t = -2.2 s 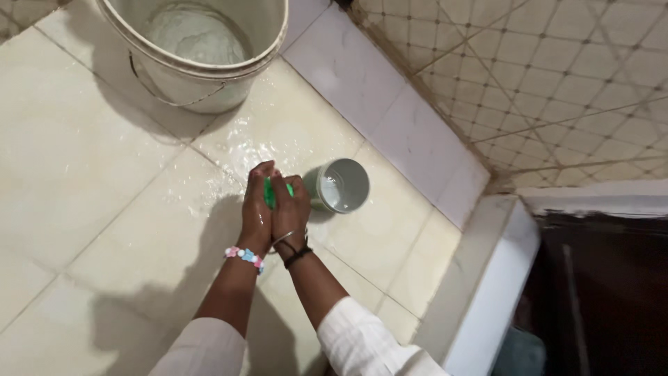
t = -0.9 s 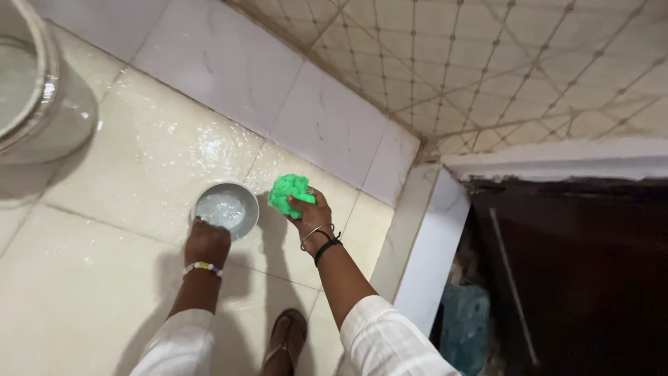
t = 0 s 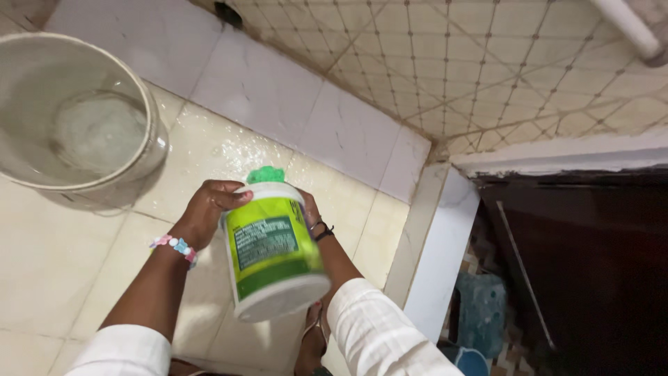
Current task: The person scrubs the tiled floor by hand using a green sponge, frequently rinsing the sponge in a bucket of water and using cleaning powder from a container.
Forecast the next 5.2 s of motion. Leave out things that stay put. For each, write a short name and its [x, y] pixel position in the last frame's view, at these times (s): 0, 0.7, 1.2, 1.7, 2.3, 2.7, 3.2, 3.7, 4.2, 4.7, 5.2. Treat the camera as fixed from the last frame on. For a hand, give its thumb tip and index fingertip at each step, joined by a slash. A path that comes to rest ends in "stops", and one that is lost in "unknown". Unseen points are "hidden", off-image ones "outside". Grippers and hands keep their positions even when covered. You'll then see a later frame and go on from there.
green mesh scrubbing sponge: [266, 175] [271, 176] [272, 180] [272, 180] [272, 180] [272, 180] [272, 180] [272, 180] [272, 180] [272, 180] [271, 190]
small green-labelled plastic tub: [273, 249] [230, 247] [88, 359] [105, 171] [108, 130] [119, 129] [93, 135] [250, 237] [260, 234] [255, 233] [248, 231]
left hand: [251, 195]/[258, 201] [149, 211]/[162, 226] outside/[66, 342] [5, 303]/[8, 265] [91, 208]/[83, 177] [87, 222]/[75, 179] [34, 177]/[13, 148] [226, 254]/[223, 229] [222, 225]/[220, 218] [226, 213]/[227, 212] [228, 223]/[224, 215]
right hand: [286, 190]/[281, 181] [289, 195]/[276, 194] outside/[61, 333] [118, 179]/[128, 177] [117, 129]/[142, 132] [101, 135]/[116, 135] [109, 196]/[101, 194] [234, 275]/[238, 271] [251, 217]/[248, 218] [267, 196]/[264, 196] [273, 199]/[274, 178]

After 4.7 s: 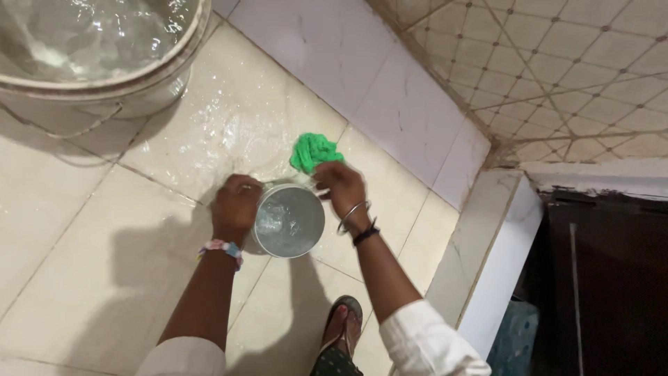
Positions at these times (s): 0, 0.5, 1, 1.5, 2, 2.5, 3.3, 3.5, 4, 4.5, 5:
green mesh scrubbing sponge: [314, 153] [308, 164] [253, 171] [212, 208] [200, 212] [225, 189] [238, 195] [311, 187] hidden hidden hidden
small green-labelled plastic tub: [286, 219] [287, 215] [288, 217] [259, 231] [280, 210] [291, 210] stops
left hand: [257, 185]/[257, 183] [264, 199]/[258, 186] [252, 157]/[245, 147] [208, 210]/[190, 186] [209, 199]/[183, 187] [208, 166]/[211, 163] [189, 168]/[205, 163] [245, 132]/[256, 121] unknown
right hand: [322, 169]/[315, 168] [309, 177]/[315, 148] [290, 253]/[293, 205] [289, 266]/[279, 259] [287, 256]/[294, 251] [267, 186]/[270, 172] [267, 178]/[269, 165] [406, 119]/[313, 126] unknown

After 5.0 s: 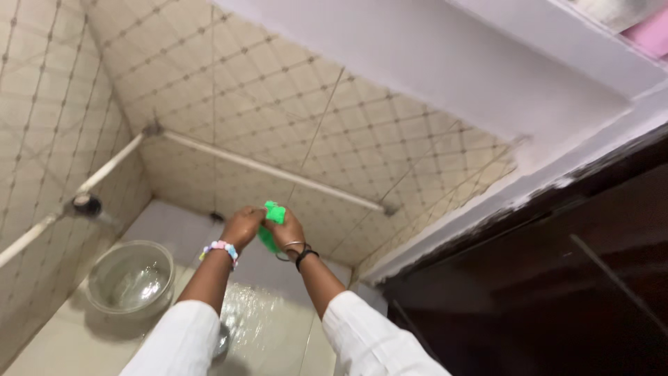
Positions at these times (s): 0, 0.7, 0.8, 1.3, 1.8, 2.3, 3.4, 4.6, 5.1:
green mesh scrubbing sponge: [272, 219] [497, 39] [527, 12] outside outside hidden hidden hidden hidden
left hand: [265, 210]/[265, 213] [490, 50]/[489, 3] [506, 36]/outside [474, 22]/outside [473, 47]/outside [308, 198]/[298, 172] [200, 359]/[204, 350] [181, 341]/[196, 335] outside
right hand: [262, 219]/[272, 208] [497, 45]/[510, 14] [520, 20]/outside outside outside [316, 192]/[307, 174] [232, 338]/[226, 343] [183, 348]/[182, 350] [233, 341]/[227, 341]

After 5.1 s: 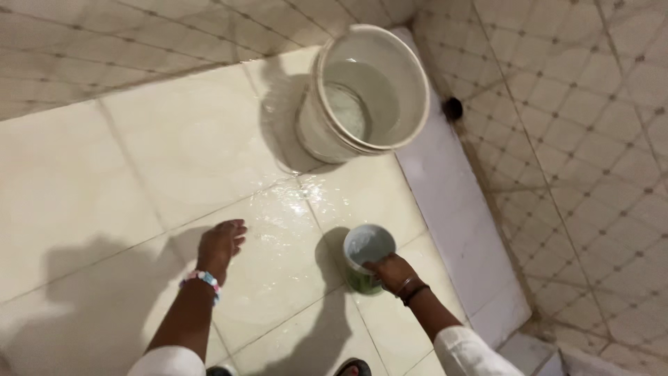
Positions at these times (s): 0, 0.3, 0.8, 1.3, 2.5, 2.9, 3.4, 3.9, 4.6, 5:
small green-labelled plastic tub: [367, 256] [282, 294] [302, 322] [410, 314] [406, 80] [355, 96] [309, 129] [217, 181] [231, 168] [353, 245]
large off-white bucket with wire handle: [363, 96] [363, 96] [363, 96] [363, 96] [363, 96] [356, 92] [332, 118] [240, 173] [183, 172] [183, 172]
left hand: [231, 225]/[242, 224] [152, 219]/[165, 216] [144, 222]/[161, 217] [277, 241]/[287, 226] [326, 142]/[316, 125] [329, 124]/[299, 117] [297, 147]/[274, 141] [171, 196]/[163, 195] [176, 181]/[154, 135] [280, 177]/[281, 151]
right hand: [374, 269]/[365, 261] [248, 280]/[251, 270] [260, 295]/[267, 266] [429, 365]/[419, 343] [399, 127]/[396, 121] [347, 132]/[346, 127] [303, 170]/[305, 161] [225, 209]/[224, 210] [246, 222]/[231, 213] [368, 294]/[358, 290]

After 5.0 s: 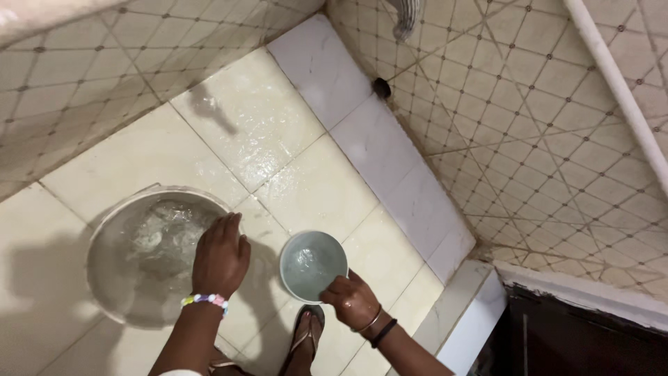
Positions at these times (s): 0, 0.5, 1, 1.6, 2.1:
small green-labelled plastic tub: [313, 266] [288, 268] [330, 198] [365, 291] [362, 361]
left hand: [242, 235]/[237, 212] [254, 217]/[246, 197] [280, 206]/[273, 189] [278, 257]/[271, 239] [327, 317]/[302, 275]
right hand: [333, 297]/[324, 297] [279, 253]/[273, 249] [326, 215]/[329, 208] [376, 325]/[370, 317] outside

